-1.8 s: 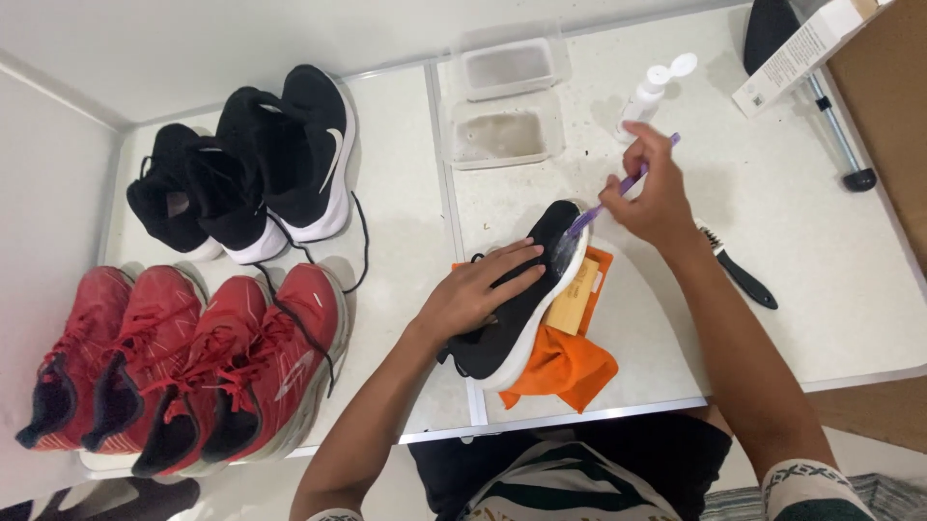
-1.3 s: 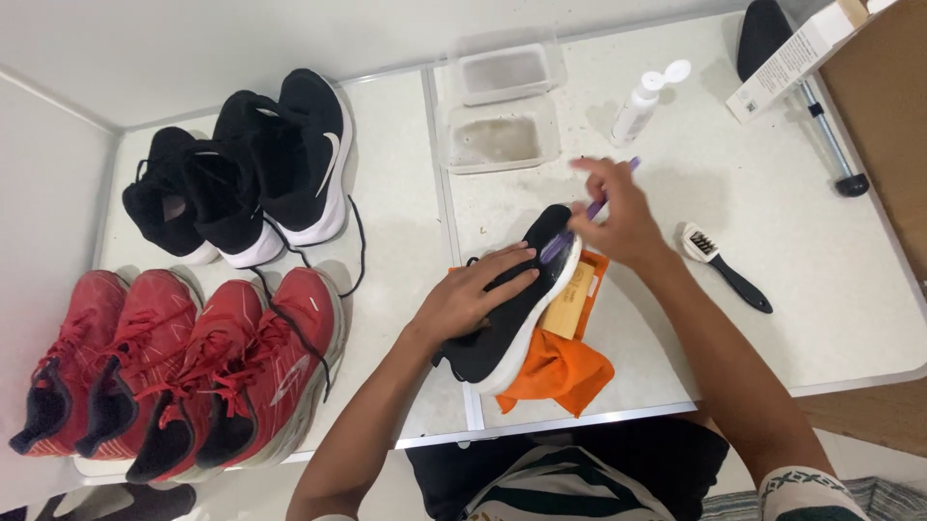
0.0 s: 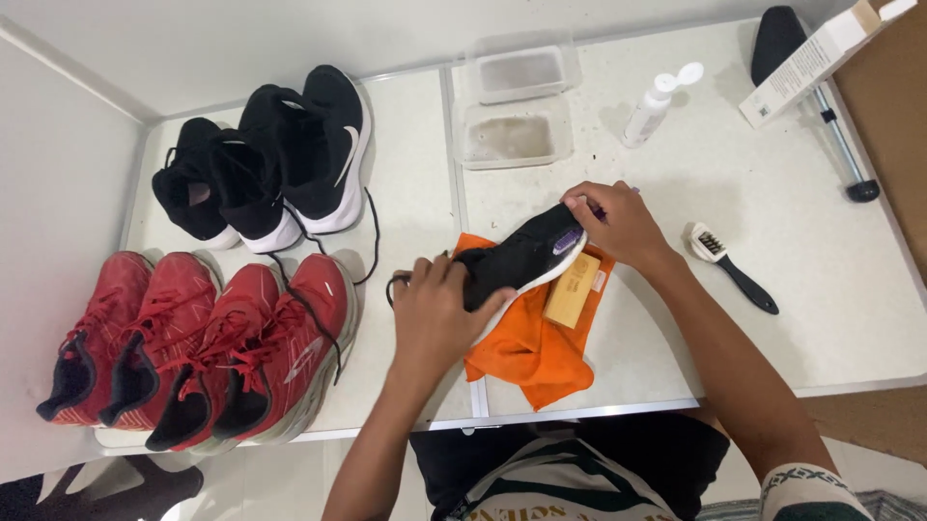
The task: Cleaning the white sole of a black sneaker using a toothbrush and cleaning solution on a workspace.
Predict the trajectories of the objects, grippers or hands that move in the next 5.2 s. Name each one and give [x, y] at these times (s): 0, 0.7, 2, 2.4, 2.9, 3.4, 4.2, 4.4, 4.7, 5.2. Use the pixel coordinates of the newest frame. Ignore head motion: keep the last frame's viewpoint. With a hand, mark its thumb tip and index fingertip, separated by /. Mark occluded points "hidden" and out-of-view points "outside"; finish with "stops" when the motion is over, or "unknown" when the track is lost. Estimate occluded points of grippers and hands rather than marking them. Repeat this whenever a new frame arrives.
black sneaker with white sole: [510, 262] [505, 236] [519, 232] stops
purple toothbrush: [594, 217] [620, 194] [623, 201] [629, 198] [612, 208] [613, 207] [603, 208] [644, 188] [630, 190] [628, 193]
left hand: [512, 295]/[464, 278] [479, 239]/[454, 240] [487, 245]/[463, 267] stops
right hand: [570, 201]/[562, 204] [586, 194]/[613, 194] [575, 224]/[606, 172] [584, 218]/[618, 139] [570, 221]/[597, 147] [567, 224]/[597, 150] [550, 239]/[574, 157] [594, 203]/[638, 126] [577, 206]/[617, 137] [579, 210]/[608, 152]

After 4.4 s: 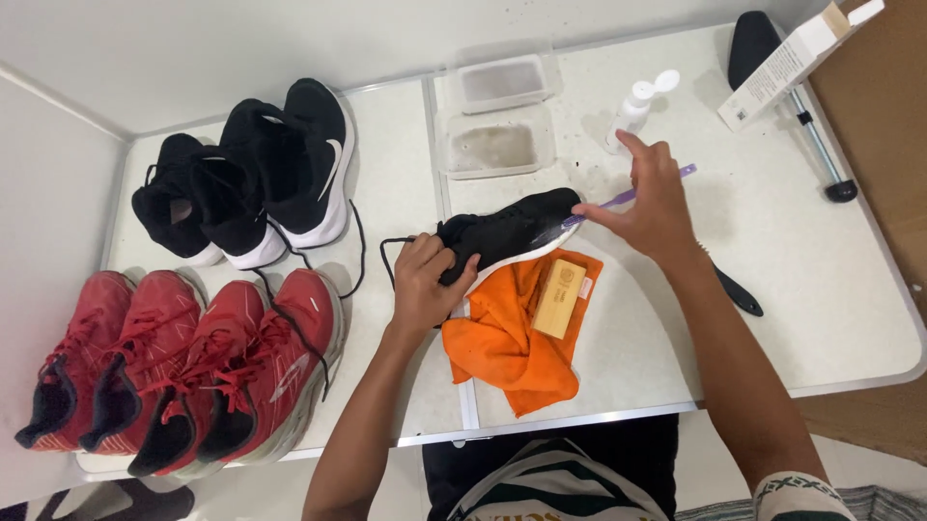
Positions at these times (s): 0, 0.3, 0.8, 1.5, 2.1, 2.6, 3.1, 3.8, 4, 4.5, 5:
purple toothbrush: [627, 197] [613, 198] [612, 201] [625, 190] [583, 215] [613, 204] [621, 203] [605, 208] [606, 208] [581, 217] [589, 213]
left hand: [474, 254]/[450, 279] [470, 254]/[448, 279] [472, 258]/[449, 281] [469, 258]/[447, 281] [472, 258]/[451, 279] [472, 259]/[451, 281] [470, 256]/[450, 280] [471, 257]/[452, 279] [471, 256]/[453, 279] [468, 260]/[449, 281] [485, 268]/[455, 255]
right hand: [579, 212]/[619, 135] [562, 216]/[598, 146] [564, 219]/[591, 161] [573, 202]/[606, 147] [537, 244]/[553, 169] [559, 232]/[593, 145] [570, 229]/[609, 135] [555, 238]/[582, 152] [552, 240]/[580, 152] [531, 245]/[549, 172] [544, 232]/[553, 190]

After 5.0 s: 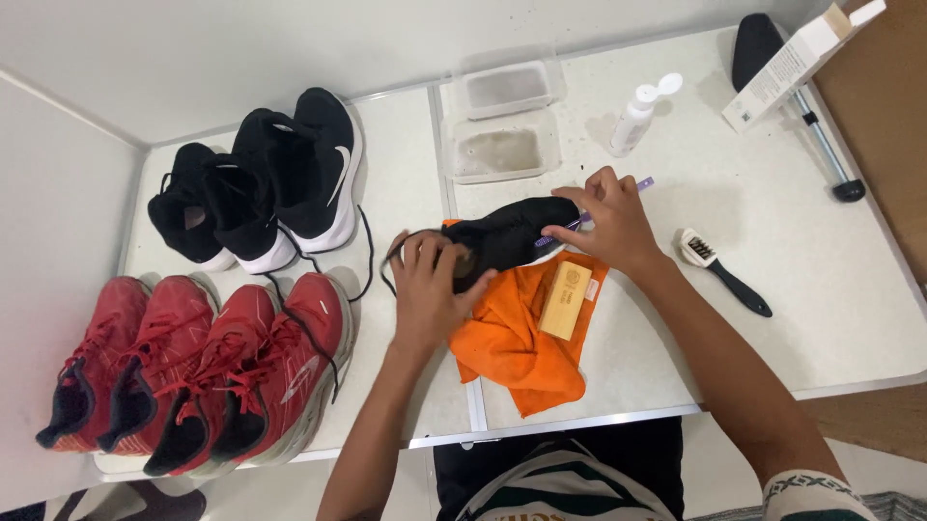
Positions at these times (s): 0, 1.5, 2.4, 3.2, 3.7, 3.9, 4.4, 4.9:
black sneaker with white sole: [498, 242] [493, 252] [493, 235] [495, 223] stops
purple toothbrush: [592, 214] [584, 218] [600, 205] [616, 192] [603, 201] [618, 194] [615, 194] [583, 209]
right hand: [548, 233]/[556, 192] [545, 227]/[549, 193] [562, 217]/[587, 205] [567, 215]/[597, 175] [557, 229]/[585, 174] [567, 220]/[599, 151] [563, 219]/[600, 146] [538, 234]/[564, 167]

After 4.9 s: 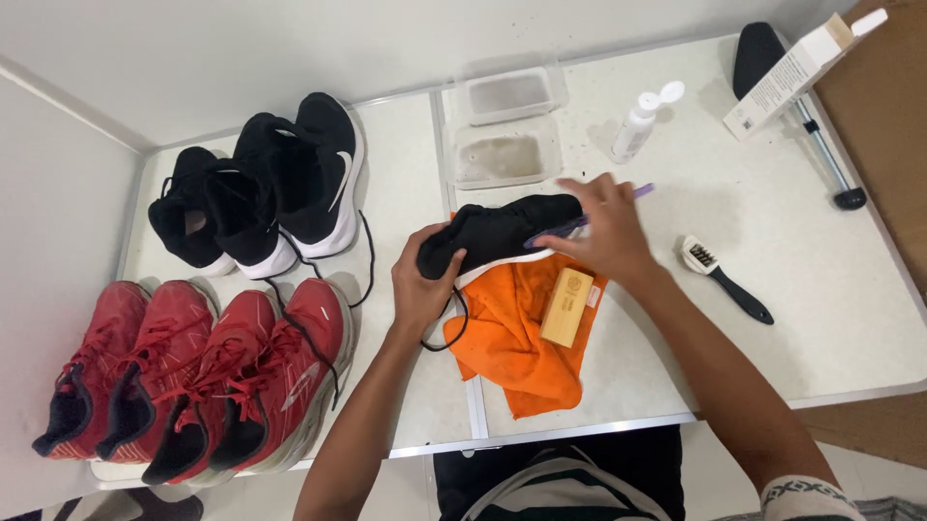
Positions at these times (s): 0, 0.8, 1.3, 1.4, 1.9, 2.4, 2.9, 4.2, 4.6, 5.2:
purple toothbrush: [588, 217] [586, 216] [611, 207] [626, 205] [607, 214] [584, 224] [600, 217] [590, 223] stops
right hand: [542, 243]/[569, 175] [542, 240]/[563, 181] [557, 230]/[585, 166] [574, 223]/[605, 159] [554, 239]/[580, 165] [539, 253]/[559, 173] [553, 241]/[576, 167] [557, 239]/[567, 185] [558, 239]/[569, 188] [559, 232]/[568, 188]

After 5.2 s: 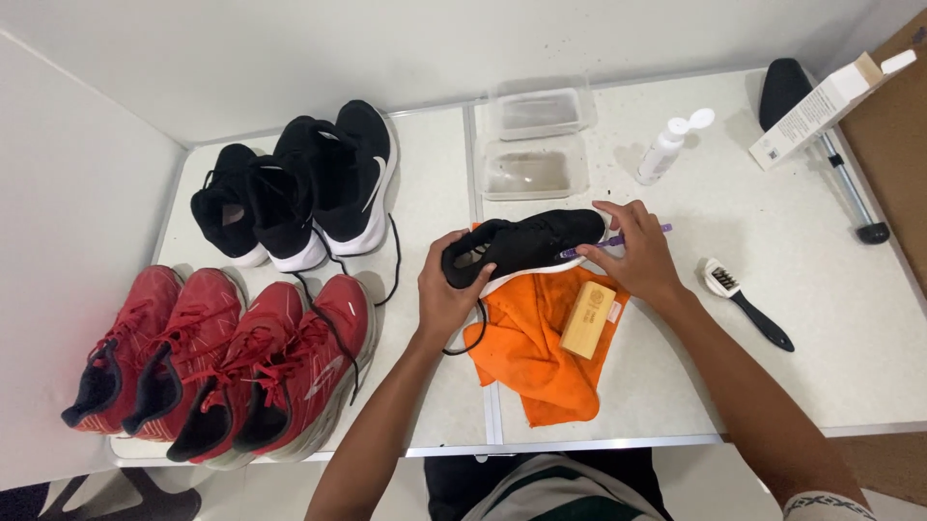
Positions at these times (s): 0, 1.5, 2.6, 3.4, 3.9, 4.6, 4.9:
purple toothbrush: [616, 240] [633, 230] [634, 232] [622, 230] [637, 226] [610, 234] [623, 230]
right hand: [583, 247]/[594, 206] [588, 248]/[615, 212] [594, 241]/[618, 205] [581, 242]/[611, 188] [590, 243]/[640, 168] [572, 253]/[601, 199] [580, 253]/[613, 213]

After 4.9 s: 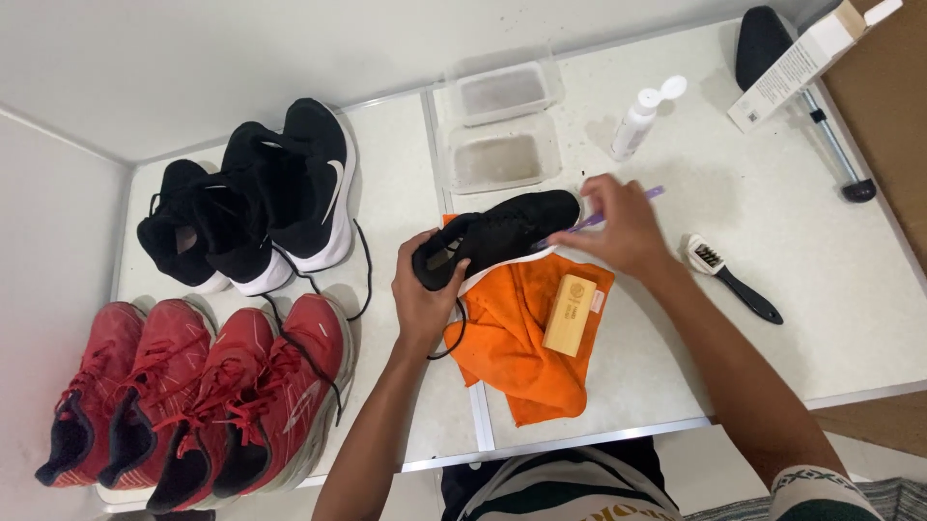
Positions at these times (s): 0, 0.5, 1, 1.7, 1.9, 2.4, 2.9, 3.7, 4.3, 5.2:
purple toothbrush: [598, 217] [588, 222] [617, 208] [594, 219] [625, 203] [597, 219] [601, 214] [575, 222] [612, 206] [585, 222]
right hand: [556, 245]/[586, 199] [551, 247]/[581, 204] [571, 233]/[605, 190] [555, 249]/[582, 203] [577, 227]/[612, 184] [553, 251]/[583, 199] [560, 236]/[593, 188] [535, 245]/[564, 201] [562, 224]/[598, 170] [537, 246]/[563, 177]

